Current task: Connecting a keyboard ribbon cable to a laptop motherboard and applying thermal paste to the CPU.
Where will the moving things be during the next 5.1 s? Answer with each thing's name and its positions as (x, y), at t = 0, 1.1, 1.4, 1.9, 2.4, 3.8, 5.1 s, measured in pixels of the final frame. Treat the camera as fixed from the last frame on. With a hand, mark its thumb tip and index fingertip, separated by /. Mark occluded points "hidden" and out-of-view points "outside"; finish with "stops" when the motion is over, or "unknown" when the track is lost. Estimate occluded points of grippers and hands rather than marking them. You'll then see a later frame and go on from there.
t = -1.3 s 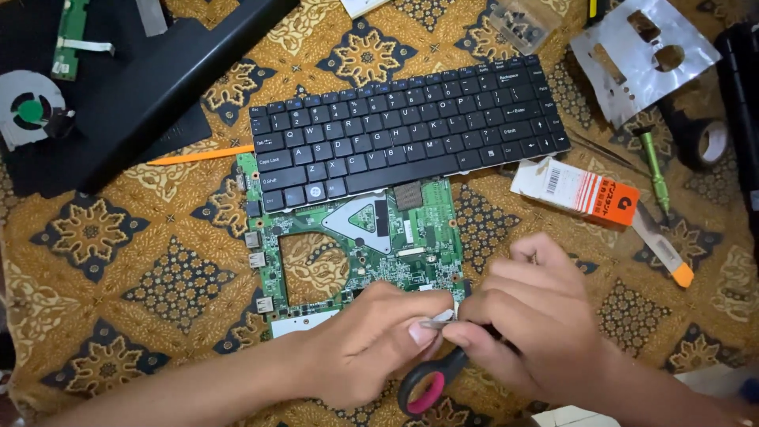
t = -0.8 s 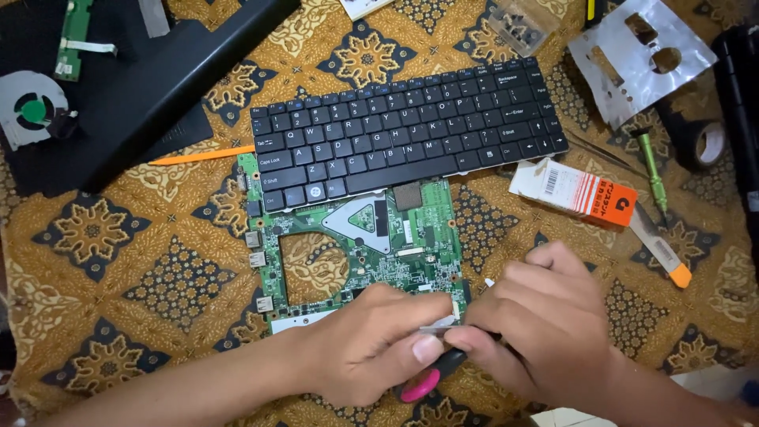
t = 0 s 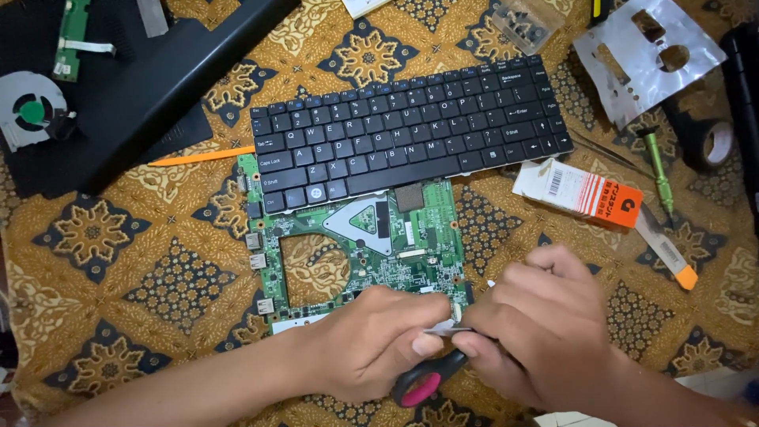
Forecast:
black and pink scissors: (444, 363) (448, 354) (455, 342) (457, 338) (451, 352) (457, 364) (461, 371)
small white ribbon cable: (441, 326) (441, 319) (451, 309) (453, 304) (448, 312) (448, 324) (451, 335)
left hand: (430, 341)/(418, 350) (430, 335)/(415, 346) (441, 321)/(426, 344) (446, 314)/(425, 344) (440, 332)/(428, 348) (444, 337)/(428, 359) (446, 349)/(423, 364)
right hand: (460, 333)/(467, 326) (460, 328)/(478, 317) (467, 316)/(488, 310) (473, 310)/(496, 306) (466, 319)/(480, 317) (460, 333)/(482, 328) (469, 340)/(491, 333)

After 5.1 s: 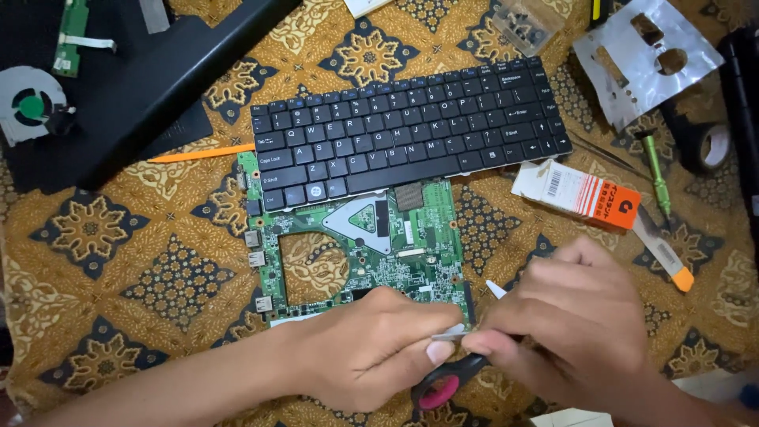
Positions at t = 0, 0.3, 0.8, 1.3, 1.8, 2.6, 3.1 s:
black and pink scissors: (460, 366) (456, 374) (458, 371) (453, 373) (451, 385) (452, 382) (459, 382)
small white ribbon cable: (451, 331) (448, 336) (447, 336) (446, 335) (446, 359) (445, 351) (450, 347)
left hand: (445, 344)/(422, 359) (445, 349)/(425, 363) (439, 350)/(421, 365) (440, 349)/(424, 365) (434, 372)/(412, 369) (440, 367)/(428, 380) (443, 363)/(425, 373)
right hand: (468, 336)/(490, 329) (456, 344)/(484, 341) (467, 342)/(486, 339) (460, 341)/(482, 341) (466, 365)/(503, 358) (464, 358)/(496, 356) (468, 353)/(499, 353)

